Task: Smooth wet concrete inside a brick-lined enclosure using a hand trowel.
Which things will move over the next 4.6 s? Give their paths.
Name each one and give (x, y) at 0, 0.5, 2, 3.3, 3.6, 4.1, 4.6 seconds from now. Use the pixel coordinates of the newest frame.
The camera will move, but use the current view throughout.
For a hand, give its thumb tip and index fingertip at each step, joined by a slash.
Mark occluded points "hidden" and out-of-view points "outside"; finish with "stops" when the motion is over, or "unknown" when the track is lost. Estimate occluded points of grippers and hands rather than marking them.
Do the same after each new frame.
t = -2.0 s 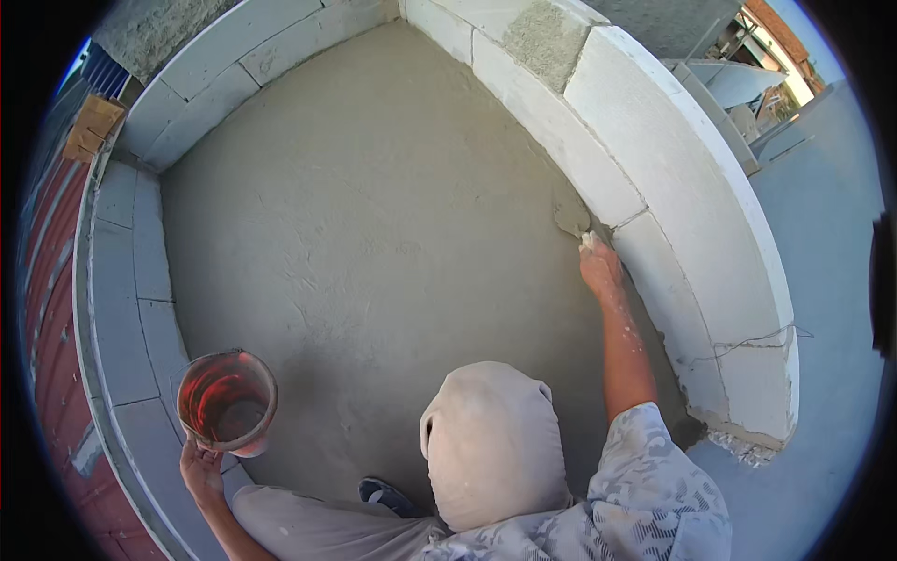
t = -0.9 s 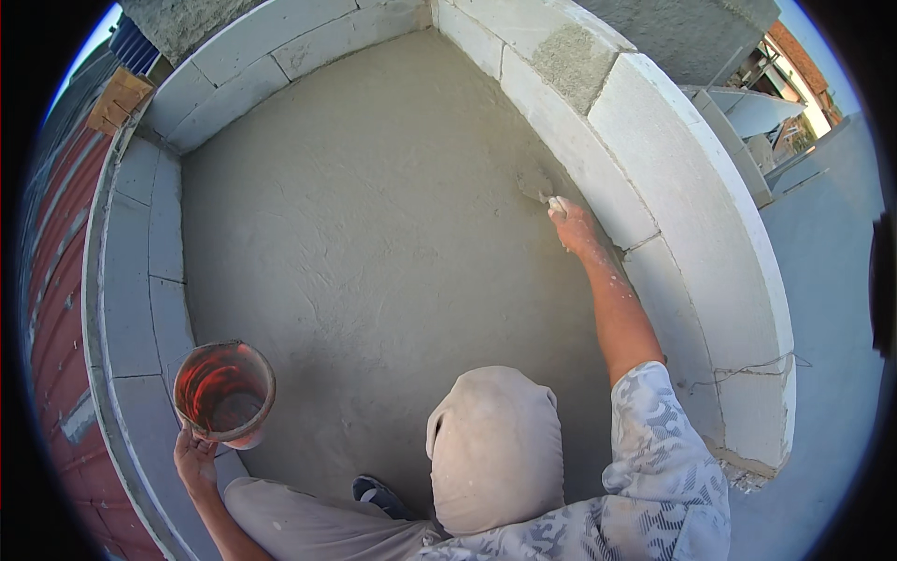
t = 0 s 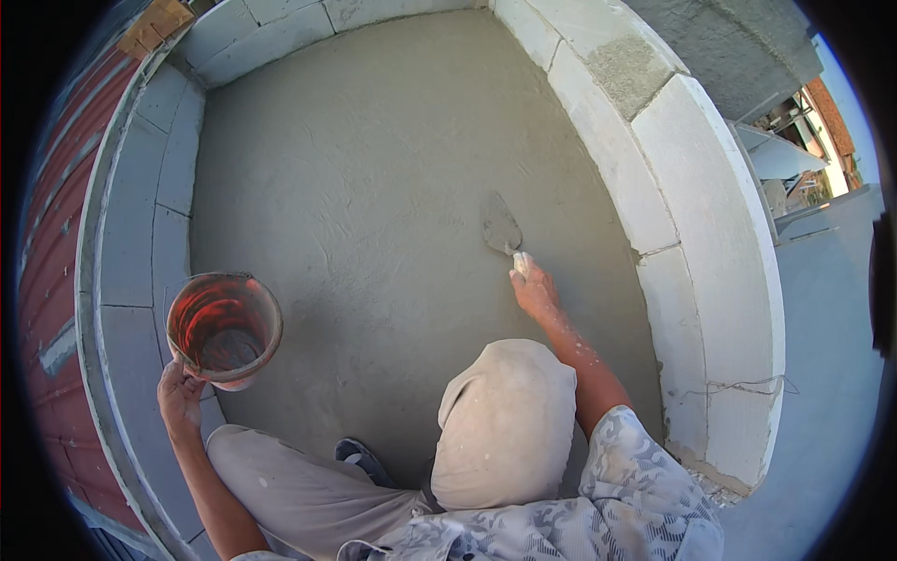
orange plastic bucket: (224, 331) (226, 327) (233, 328) (230, 313) (230, 307) (235, 309) (245, 310)
wooden-handled trowel: (503, 234) (566, 238) (263, 323) (304, 265) (373, 235) (322, 284) (322, 265)
left hand: (173, 360)/(186, 357) (191, 356)/(192, 362) (207, 332)/(209, 350) (191, 333)/(201, 336) (189, 332)/(199, 336) (195, 329)/(205, 336) (202, 320)/(211, 330)
right hand: (513, 274)/(525, 254) (569, 275)/(581, 272) (309, 321)/(312, 308) (377, 276)/(358, 261) (440, 260)/(426, 242) (378, 284)/(395, 281) (372, 250)/(375, 231)

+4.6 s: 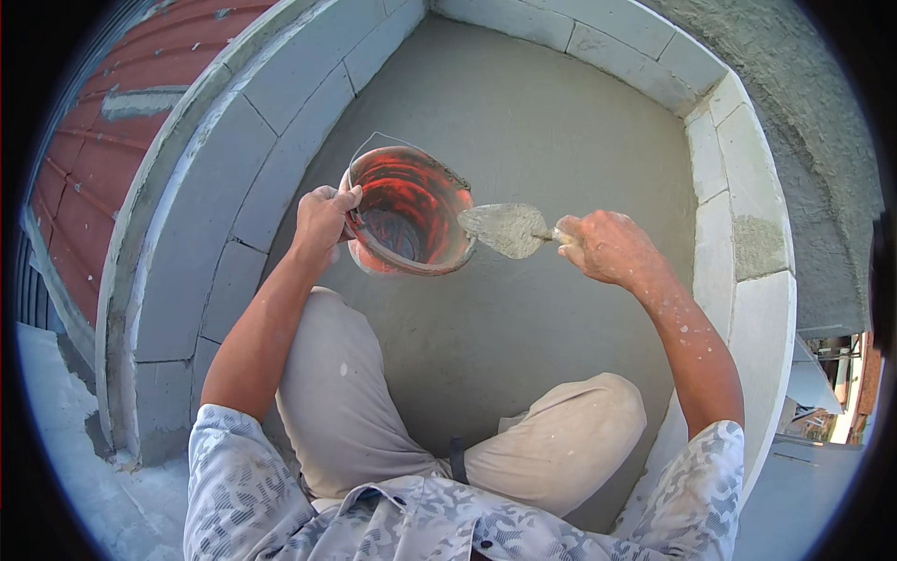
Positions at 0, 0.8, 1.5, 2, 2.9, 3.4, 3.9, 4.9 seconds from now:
orange plastic bucket: (406, 210) (338, 205) (347, 202) (353, 209) (357, 210) (359, 212) (364, 213) (352, 219)
wooden-handled trowel: (516, 230) (536, 276) (551, 273) (501, 328) (516, 318) (522, 297) (578, 330) (614, 347)
left hand: (359, 185)/(354, 200) (288, 191)/(289, 207) (295, 192)/(294, 206) (301, 193)/(299, 206) (308, 193)/(305, 205) (309, 192)/(306, 205) (310, 191)/(309, 204) (293, 197)/(301, 206)
right hand: (568, 250)/(574, 239) (547, 327)/(556, 313) (566, 319)/(573, 305) (522, 361)/(528, 345) (527, 351)/(533, 339) (527, 335)/(535, 323) (571, 364)/(583, 355) (603, 380)/(614, 372)

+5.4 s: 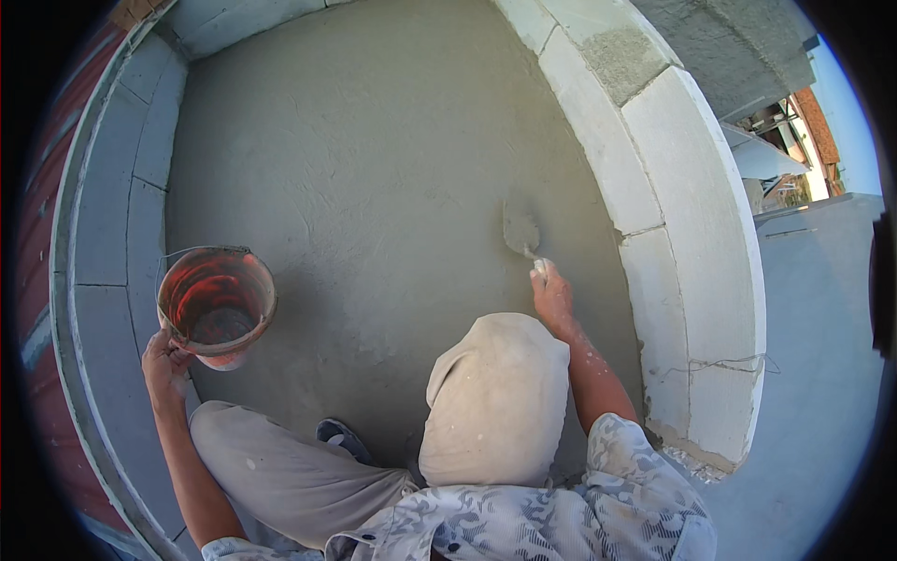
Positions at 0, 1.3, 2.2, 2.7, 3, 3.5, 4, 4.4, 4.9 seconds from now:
orange plastic bucket: (217, 306) hidden (217, 302) (217, 305) (221, 293) (217, 303) (202, 317) (226, 287) (231, 287)
wooden-handled trowel: (521, 233) (583, 187) (554, 198) (440, 293) (522, 280) (581, 277) (509, 277) (486, 313) (325, 118)
right hand: (531, 276)/(539, 265) (590, 210)/(594, 213) (550, 231)/(551, 230) (477, 321)/(481, 308) (522, 323)/(530, 314) (559, 308)/(564, 311) (526, 324)/(533, 324) (521, 344)/(527, 338) (375, 213)/(386, 188)

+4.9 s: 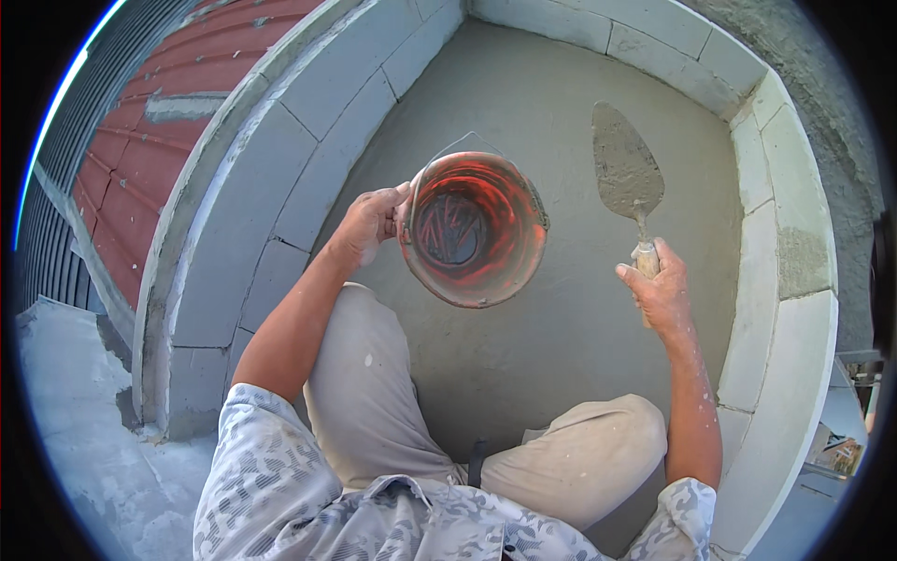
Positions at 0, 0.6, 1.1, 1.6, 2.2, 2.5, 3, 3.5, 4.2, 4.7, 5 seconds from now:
orange plastic bucket: (472, 229) (474, 264) (491, 239) (537, 247) (522, 263) (499, 238) (440, 177) (412, 110) (371, 224) (349, 238) (331, 221)
wooden-handled trowel: (631, 180) (515, 99) (543, 131) (571, 162) (541, 127) (541, 89) outside outside (406, 86) (387, 132) (367, 113)
left hand: (399, 185)/(410, 206) (411, 209)/(414, 226) (310, 240)/(329, 255) (339, 392)/(348, 401) (327, 390)/(325, 389) (142, 242)/(129, 235) (168, 250)/(154, 243) (166, 231)/(162, 227) (165, 236)/(159, 228) (256, 235)/(273, 240) (320, 245)/(358, 274)
right hand: (619, 270)/(634, 258) (525, 189)/(547, 183) (515, 186)/(535, 181) (536, 190)/(553, 191) (535, 203)/(550, 199) (537, 160)/(553, 161) (487, 25)/(508, 30) outside (394, 156)/(416, 153) (377, 179)/(387, 180) (354, 155)/(363, 157)

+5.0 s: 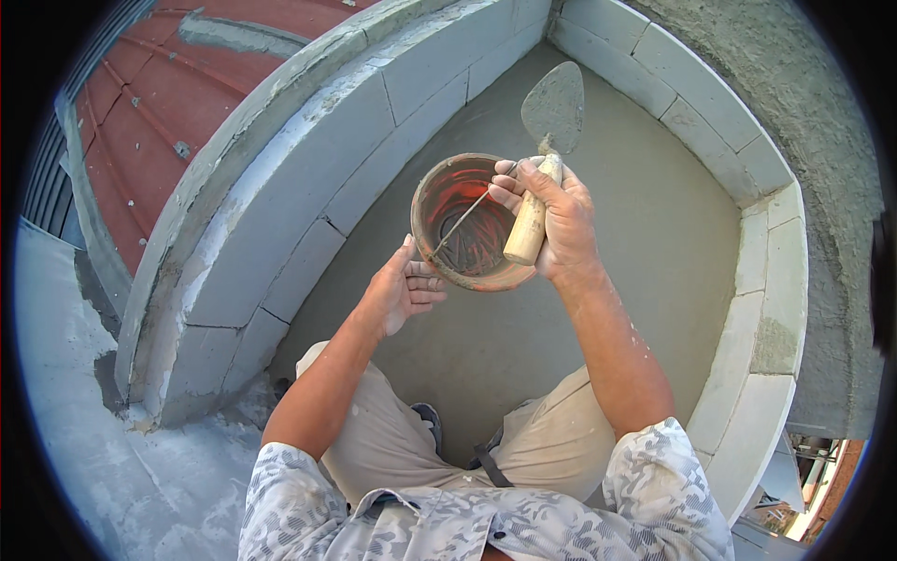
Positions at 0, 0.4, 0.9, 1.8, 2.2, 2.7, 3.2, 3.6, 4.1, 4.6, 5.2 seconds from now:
orange plastic bucket: (474, 222) (461, 217) (458, 223) (446, 243) (456, 264) (447, 265) (442, 252) (437, 239) (444, 232) (454, 223) (456, 220)
wooden-handled trowel: (552, 122) (544, 175) (510, 183) (487, 189) (493, 201) (505, 226) (521, 257) (496, 296) (482, 230) (450, 251) (466, 245)
left hand: (408, 236)/(432, 271) (428, 237)/(434, 246) (429, 252)/(417, 243) (418, 263)/(410, 248) (416, 266)/(411, 253) (424, 269)/(419, 252) (424, 263)/(407, 256) (413, 261)/(401, 251) stops
right hand: (528, 161)/(527, 164) (511, 238)/(518, 235) (517, 233)/(523, 233) (539, 248)/(536, 233) (572, 226)/(550, 204) (561, 247)/(560, 237) (571, 258)/(579, 257) (557, 292)/(561, 296) (519, 248)/(521, 244) (507, 268)/(502, 278) (510, 276)/(515, 283)

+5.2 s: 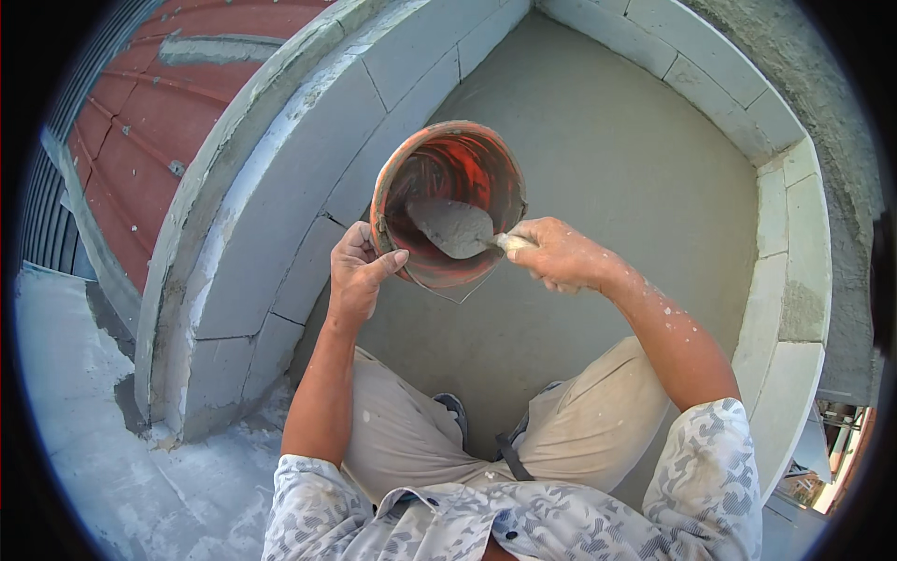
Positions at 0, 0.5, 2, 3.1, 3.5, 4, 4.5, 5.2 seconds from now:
orange plastic bucket: (448, 205) (439, 207) (451, 239) (467, 245) (435, 280) (370, 91) outside (308, 0)
wooden-handled trowel: (462, 230) (445, 248) (578, 195) (537, 226) (544, 187) (603, 191) (608, 201) (610, 208)
left hand: (405, 251)/(391, 242) (398, 262)/(383, 251) (392, 261)/(383, 248) (436, 273)/(430, 254) (400, 288)/(389, 280) (287, 139)/(305, 129) outside outside
right hand: (513, 258)/(520, 265) (496, 242)/(506, 254) (624, 202)/(618, 189) (581, 251)/(600, 246) (593, 232)/(604, 228) (620, 241)/(634, 248) (627, 253)/(640, 252) (630, 259)/(639, 258)

